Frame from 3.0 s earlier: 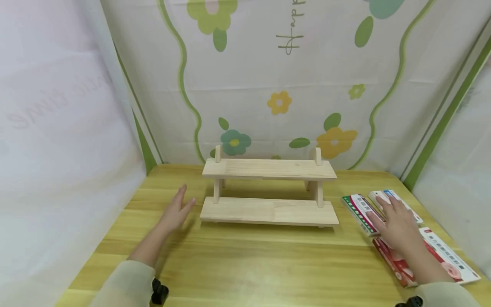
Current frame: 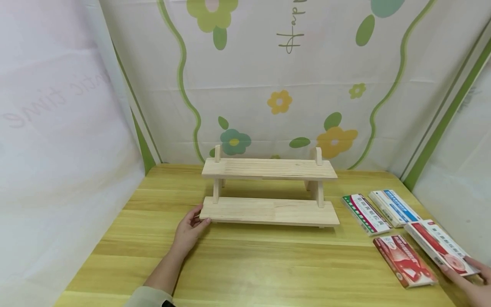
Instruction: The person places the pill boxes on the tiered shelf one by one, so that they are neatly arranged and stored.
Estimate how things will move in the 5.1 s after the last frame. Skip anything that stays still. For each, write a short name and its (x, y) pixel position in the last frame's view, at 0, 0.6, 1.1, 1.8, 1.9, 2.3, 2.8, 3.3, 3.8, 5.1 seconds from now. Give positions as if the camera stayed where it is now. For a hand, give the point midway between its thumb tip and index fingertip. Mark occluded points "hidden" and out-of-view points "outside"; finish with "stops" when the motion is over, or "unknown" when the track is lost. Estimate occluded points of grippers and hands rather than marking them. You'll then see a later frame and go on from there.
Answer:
white and red pill box: hidden (420, 217) (389, 189) (353, 167) (349, 166) (323, 162) (287, 161) (263, 164) (246, 166) (243, 164)

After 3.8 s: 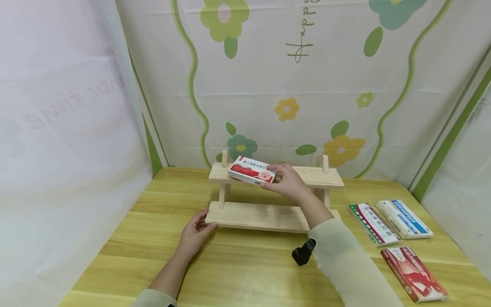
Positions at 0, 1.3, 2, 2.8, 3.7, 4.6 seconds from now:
right hand: (264, 177) (264, 172) (286, 173) (333, 192) (388, 228) (412, 263)

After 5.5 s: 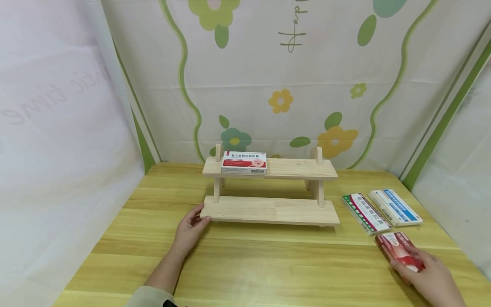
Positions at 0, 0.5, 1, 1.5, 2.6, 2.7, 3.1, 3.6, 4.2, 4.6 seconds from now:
red pill box: (402, 254) (397, 237) (391, 222) (376, 201) (326, 173) (322, 172) (304, 168) (297, 168) stops
right hand: (406, 257) (402, 239) (396, 224) (379, 204) (328, 176) (323, 174) (306, 172) (299, 174) (304, 176) (307, 179)

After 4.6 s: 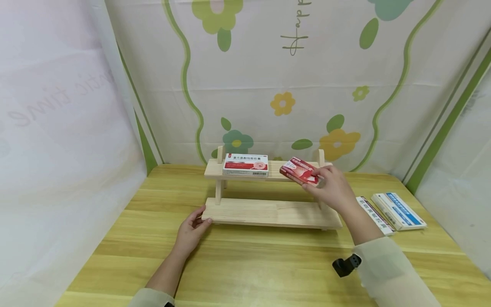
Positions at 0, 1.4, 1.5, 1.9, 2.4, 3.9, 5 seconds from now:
white, green and magenta pill box: (373, 216) (373, 216) (373, 216) (373, 216) (373, 216) (368, 216) (378, 203)
right hand: (309, 181) (311, 171) (311, 171) (327, 173) (355, 193) (380, 229) (390, 213)

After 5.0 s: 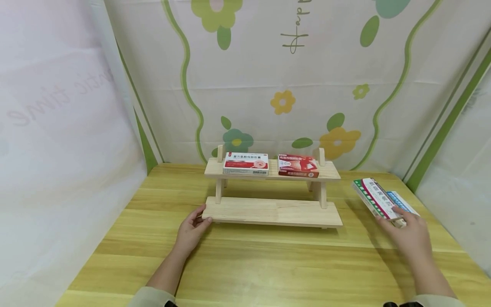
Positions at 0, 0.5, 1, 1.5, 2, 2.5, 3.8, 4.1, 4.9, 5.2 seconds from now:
white, green and magenta pill box: (378, 201) (375, 184) (352, 164) (318, 161) (282, 173) (257, 187) (242, 210) stops
right hand: (390, 212) (390, 198) (368, 179) (334, 175) (299, 185) (275, 198) (257, 219) (257, 219) (261, 212) (270, 208)

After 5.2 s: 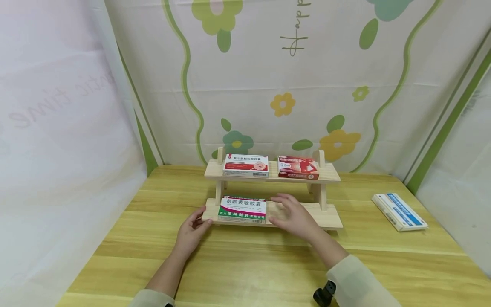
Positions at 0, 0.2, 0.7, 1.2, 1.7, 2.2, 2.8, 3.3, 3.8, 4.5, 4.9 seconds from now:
white and blue pill box: (400, 211) (400, 211) (400, 211) (400, 211) (400, 211) (398, 211) (399, 211) (398, 211) (398, 210) (398, 193) (390, 175)
right hand: (270, 210) (277, 207) (304, 198) (338, 193) (371, 195) (398, 205) (411, 218) (412, 221) (412, 220) (413, 203) (406, 188)

